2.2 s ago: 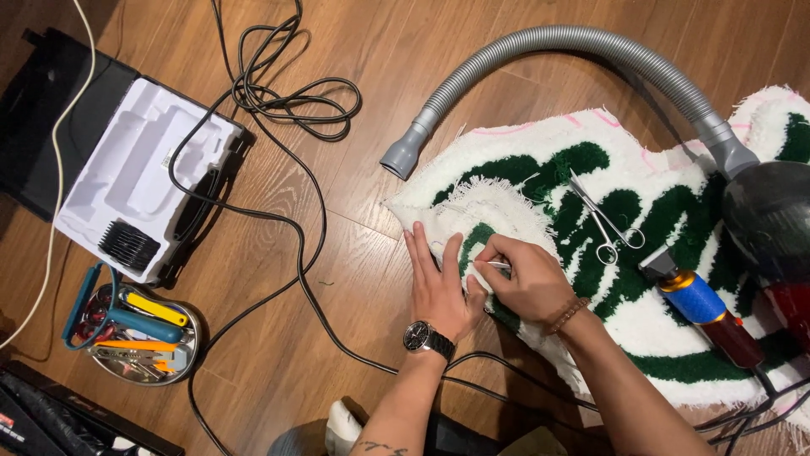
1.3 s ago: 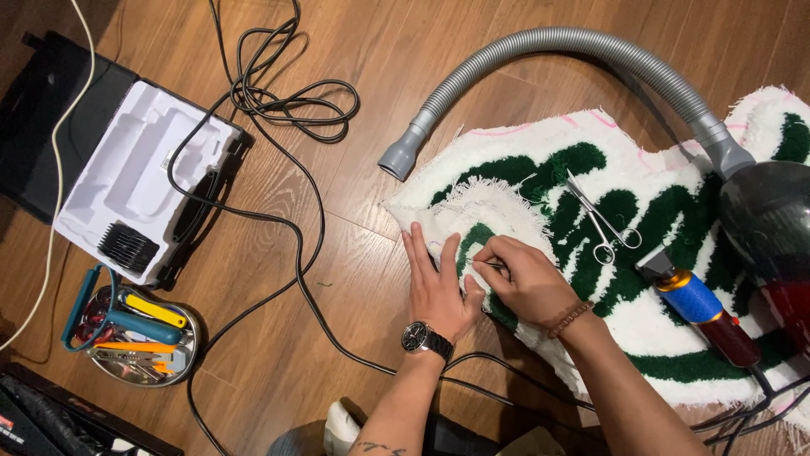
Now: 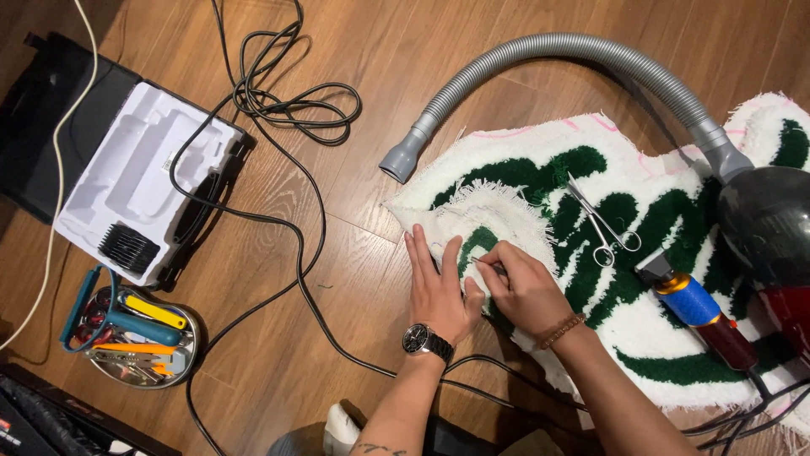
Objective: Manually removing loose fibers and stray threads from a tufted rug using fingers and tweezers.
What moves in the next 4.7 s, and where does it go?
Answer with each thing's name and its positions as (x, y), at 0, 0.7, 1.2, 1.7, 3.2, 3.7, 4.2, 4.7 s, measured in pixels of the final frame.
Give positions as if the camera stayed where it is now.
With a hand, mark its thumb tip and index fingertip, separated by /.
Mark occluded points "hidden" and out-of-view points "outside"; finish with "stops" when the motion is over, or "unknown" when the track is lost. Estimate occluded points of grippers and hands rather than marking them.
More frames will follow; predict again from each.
small metal tweezers: (491, 265) (497, 266) (488, 259) (477, 260) (500, 253) (569, 215) (490, 266) (494, 266)
right hand: (480, 268)/(486, 265) (479, 271)/(481, 275) (474, 271)/(474, 259) (474, 269)/(475, 261) (484, 258)/(478, 256) (552, 215)/(562, 198) (486, 269)/(477, 261) (480, 269)/(475, 266)

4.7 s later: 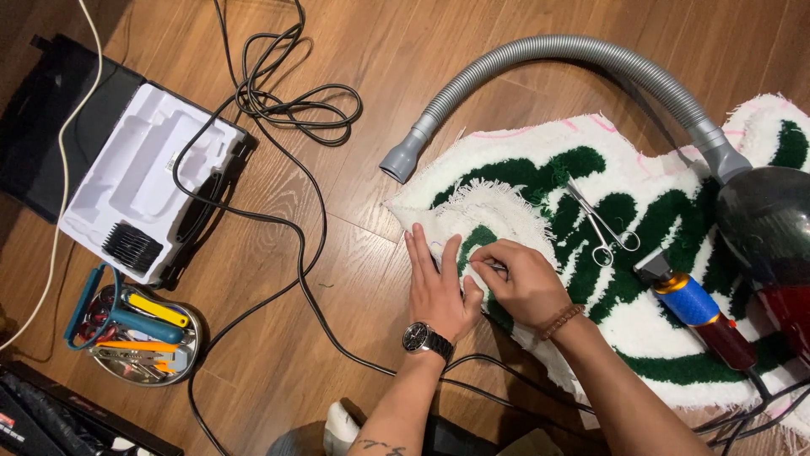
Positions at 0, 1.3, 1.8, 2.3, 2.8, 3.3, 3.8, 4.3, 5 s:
right hand: (479, 268)/(474, 265) (477, 272)/(477, 265) (477, 262)/(475, 260) (478, 271)/(476, 263) (478, 270)/(475, 272) (484, 259)/(480, 256) (472, 265)/(468, 266) (477, 253)/(469, 257) (477, 254)/(473, 244)

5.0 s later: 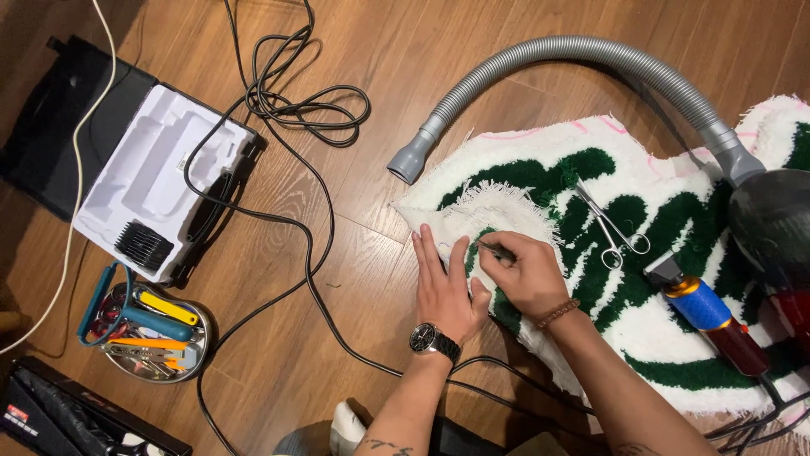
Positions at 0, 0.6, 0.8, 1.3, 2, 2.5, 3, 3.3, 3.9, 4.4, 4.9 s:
small metal tweezers: (496, 251) (555, 212) (493, 265) (499, 272) hidden hidden (497, 273) (496, 272) (507, 264) (499, 273) (500, 270)
right hand: (484, 255)/(481, 245) (546, 223)/(548, 209) (487, 269)/(486, 262) (487, 273)/(488, 279) (484, 270)/(489, 276) (485, 270)/(488, 276) (483, 274)/(487, 274) (482, 275)/(489, 278) (487, 265)/(486, 270) (483, 278)/(487, 276) (482, 271)/(486, 277)

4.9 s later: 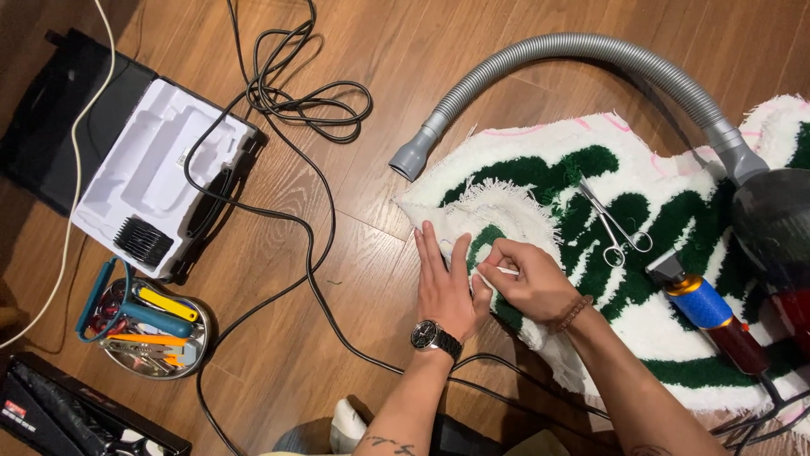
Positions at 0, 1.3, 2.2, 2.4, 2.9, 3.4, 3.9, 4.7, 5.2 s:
small metal tweezers: (504, 269) (494, 258) (516, 240) (488, 262) (487, 265) (484, 264) (509, 262) stops
right hand: (485, 269)/(489, 275) (476, 270)/(463, 269) (510, 247)/(506, 246) (494, 258)/(496, 269) (489, 263)/(498, 271) (484, 263)/(494, 272) (485, 257)/(492, 274) (487, 265)/(495, 276) (484, 266)/(491, 274)

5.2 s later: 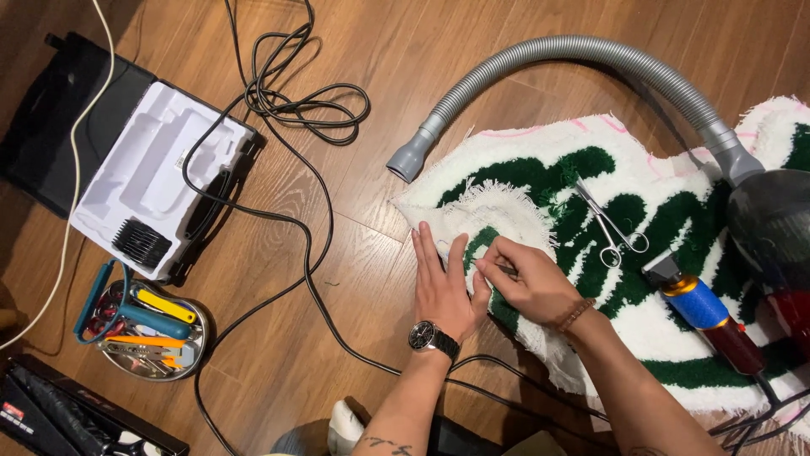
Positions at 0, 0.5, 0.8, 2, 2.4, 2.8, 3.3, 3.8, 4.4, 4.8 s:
small metal tweezers: (504, 269) (501, 270) (501, 270) (498, 255) (489, 266) (481, 265) (500, 254) (487, 253) (549, 252) (497, 265)
right hand: (482, 268)/(488, 275) (483, 271)/(494, 278) (484, 270)/(493, 276) (482, 272)/(483, 252) (482, 275)/(474, 263) (478, 267)/(481, 256) (485, 260)/(477, 254) (478, 258)/(472, 251) (513, 251)/(526, 230) (499, 270)/(499, 271)

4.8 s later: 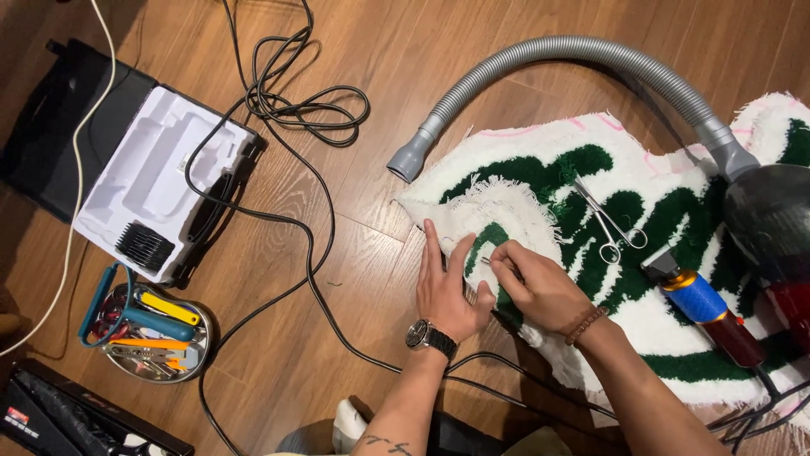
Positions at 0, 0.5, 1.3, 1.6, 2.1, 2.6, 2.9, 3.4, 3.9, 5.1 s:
right hand: (497, 266)/(497, 268) (487, 272)/(494, 275) (481, 273)/(491, 280) (482, 270)/(490, 280) (483, 275)/(490, 274) (482, 272)/(489, 279) (482, 273)/(489, 276) (481, 268)/(490, 278) (483, 274)/(487, 280) (480, 275)/(488, 280)

